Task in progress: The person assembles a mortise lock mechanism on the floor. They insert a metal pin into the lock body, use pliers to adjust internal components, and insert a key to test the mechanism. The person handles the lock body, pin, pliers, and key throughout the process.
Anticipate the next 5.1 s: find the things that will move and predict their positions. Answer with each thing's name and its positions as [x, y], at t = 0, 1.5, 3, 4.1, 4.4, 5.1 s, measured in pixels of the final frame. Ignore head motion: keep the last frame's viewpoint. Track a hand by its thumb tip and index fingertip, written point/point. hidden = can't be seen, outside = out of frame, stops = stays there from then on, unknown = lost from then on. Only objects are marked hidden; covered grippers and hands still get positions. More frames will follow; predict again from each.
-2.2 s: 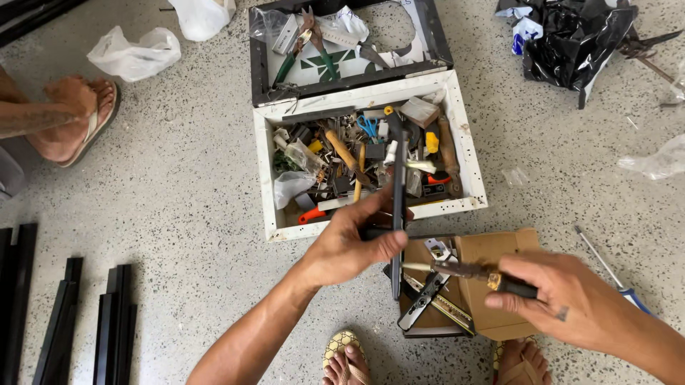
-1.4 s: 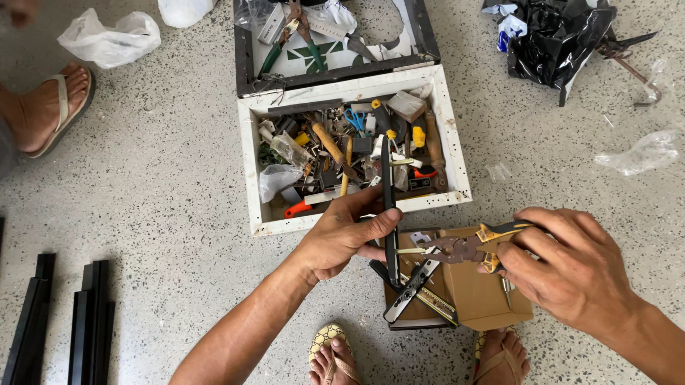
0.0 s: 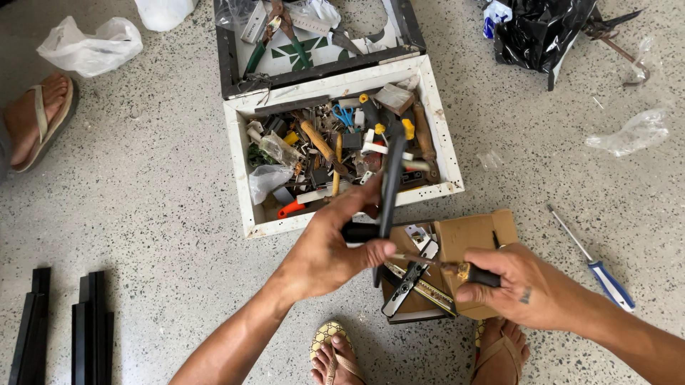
black lever handle plate with two screw posts: [387, 209] [375, 208] [405, 260] [368, 209] [372, 221] [358, 201]
rusty pliers with yellow and black grips: [455, 268] [442, 270] [450, 302] [441, 263] [452, 261] [441, 252]
left hand: [392, 258]/[381, 182] [379, 253]/[383, 192] [379, 297]/[409, 236] [374, 257]/[383, 204] [375, 269]/[389, 212] [367, 238]/[361, 170]
right hand: [454, 295]/[475, 293] [445, 299]/[465, 288] [451, 289]/[462, 304] [454, 294]/[470, 281] [454, 288]/[472, 287] [449, 287]/[465, 263]

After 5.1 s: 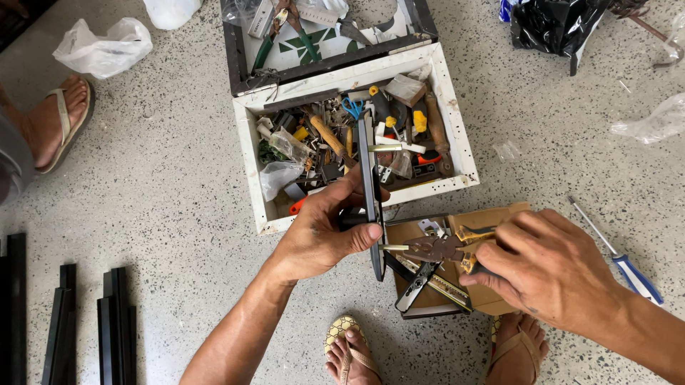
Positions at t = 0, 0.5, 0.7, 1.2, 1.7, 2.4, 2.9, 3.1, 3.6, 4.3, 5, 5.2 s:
rusty pliers with yellow and black grips: [458, 248] [466, 257] [460, 239] [459, 245] [458, 248] [463, 243] [454, 235] [454, 235] [455, 238] [453, 242] stops
left hand: [381, 236]/[373, 165] [379, 256]/[383, 210] [370, 230]/[373, 183] [385, 254]/[373, 169] [389, 250]/[375, 166] [383, 241]/[375, 169] [374, 222]/[366, 167] [377, 227]/[365, 164] [380, 229]/[362, 162] [387, 235]/[365, 167] [375, 247]/[374, 201] [383, 245]/[377, 199]
right hand: [467, 284]/[483, 260] [468, 287]/[493, 278] [474, 276]/[503, 259] [469, 281]/[487, 262] [470, 281]/[481, 258] [464, 270]/[486, 272] [464, 269]/[477, 240] [466, 268]/[474, 238] [474, 267]/[473, 239] [473, 258]/[471, 222] [469, 271]/[460, 210] [471, 267]/[462, 206]

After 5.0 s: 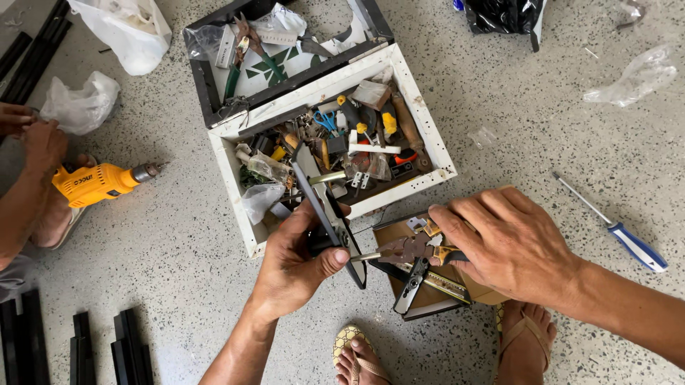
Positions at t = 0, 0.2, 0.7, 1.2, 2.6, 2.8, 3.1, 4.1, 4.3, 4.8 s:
black lever handle plate with two screw posts: [329, 216] [337, 215] [357, 217] [379, 200] [361, 203] [353, 205] [356, 214] [342, 207] [340, 207] [326, 202]
rusty pliers with yellow and black grips: [428, 247] [433, 244] [440, 239] [468, 216] [478, 227] [511, 205] [565, 203] [572, 222] stops
left hand: [350, 260]/[345, 214] [359, 256]/[350, 210] [379, 256]/[351, 182] [396, 248]/[369, 174] [378, 240]/[364, 177] [354, 232]/[358, 182] [339, 205]/[362, 192] [319, 193]/[351, 186] [319, 195]/[347, 179] [305, 187]/[333, 170]
right hand: [455, 266]/[434, 208] [458, 261]/[436, 203] [469, 257]/[443, 209] [480, 230]/[469, 194] [469, 245]/[480, 236] [504, 219]/[514, 212] [548, 218]/[578, 213] [520, 287]/[532, 295] [517, 295]/[530, 295] [521, 282]/[528, 300]

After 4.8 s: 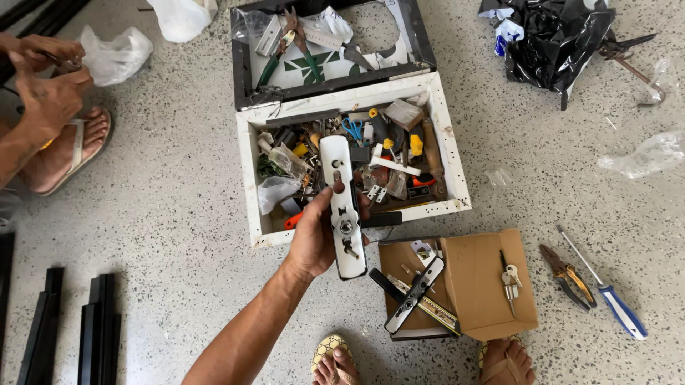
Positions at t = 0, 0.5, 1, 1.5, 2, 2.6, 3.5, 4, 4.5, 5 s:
black lever handle plate with two screw posts: [344, 207] [350, 85] [363, 55] [341, 140] [354, 235] [353, 239] [348, 238] stops
left hand: [327, 189]/[356, 178] [368, 81]/[306, 46] [375, 41]/[354, 18] [339, 110]/[347, 107] [339, 225]/[361, 228] [348, 238]/[363, 225] [340, 225]/[365, 218] [336, 229]/[358, 220] stops
right hand: [504, 324]/[507, 342] [504, 309]/[508, 334] [504, 325]/[514, 340] outside/[511, 382] [498, 310]/[492, 302] [520, 291]/[516, 284] [504, 307]/[515, 295] [516, 305]/[523, 296] [529, 321]/[527, 308] [529, 287]/[526, 277]

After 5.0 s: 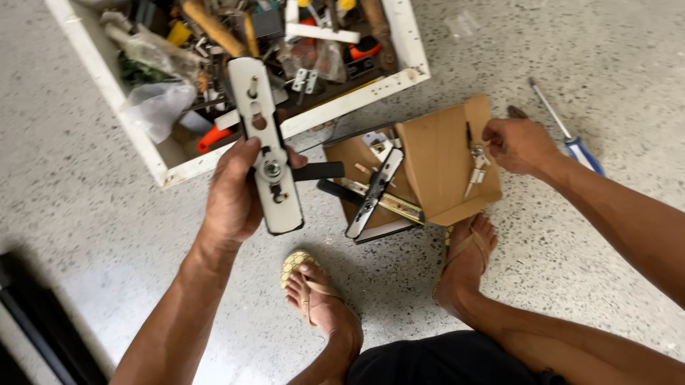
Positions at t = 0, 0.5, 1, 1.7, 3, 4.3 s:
black lever handle plate with two screw posts: [267, 147] [273, 144] [278, 153] [299, 159] [359, 194] [362, 178]
black lever handle plate with silver back: [375, 194] [375, 194] [374, 205] [389, 225] [374, 229] [374, 229]
lock cylinder with keys and flat metal tail pin: [478, 168] [478, 168] [478, 168] [478, 168] [465, 155] [397, 171]
left hand: [252, 140]/[284, 118] [264, 142]/[286, 133] [271, 152]/[292, 144] [299, 162]/[314, 151] [362, 188]/[364, 185] [391, 185]/[394, 161]
right hand: [490, 150]/[487, 139] [451, 159]/[446, 147] [403, 181]/[391, 175] [425, 223]/[420, 217] [473, 173]/[469, 164] [452, 167]/[439, 150]

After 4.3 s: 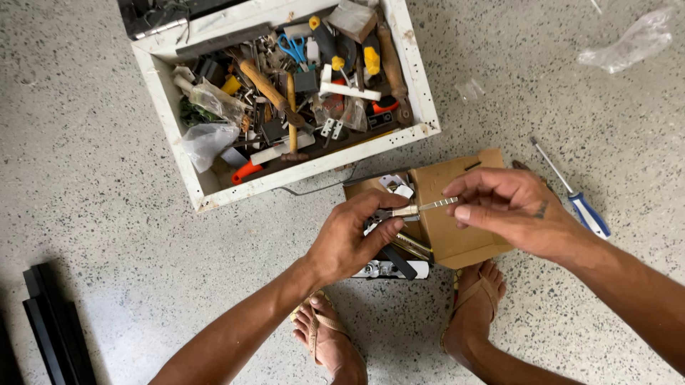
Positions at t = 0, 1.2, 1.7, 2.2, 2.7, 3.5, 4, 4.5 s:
lock cylinder with keys and flat metal tail pin: [412, 210] [379, 224] [376, 221] [376, 221] [373, 229] [346, 168] [331, 134] [366, 180]
left hand: [404, 226]/[408, 205] [408, 221]/[412, 210] [400, 216]/[400, 215] [399, 212]/[403, 219] [396, 216]/[399, 219] [286, 58]/[231, 36] [346, 137]/[358, 146] [380, 174]/[387, 180]
right hand: [461, 214]/[449, 198] [435, 200]/[429, 190] [423, 199]/[418, 191] [419, 204]/[414, 193] [411, 210]/[407, 206] [412, 175]/[407, 145] [427, 161]/[418, 151] [410, 161]/[400, 153]

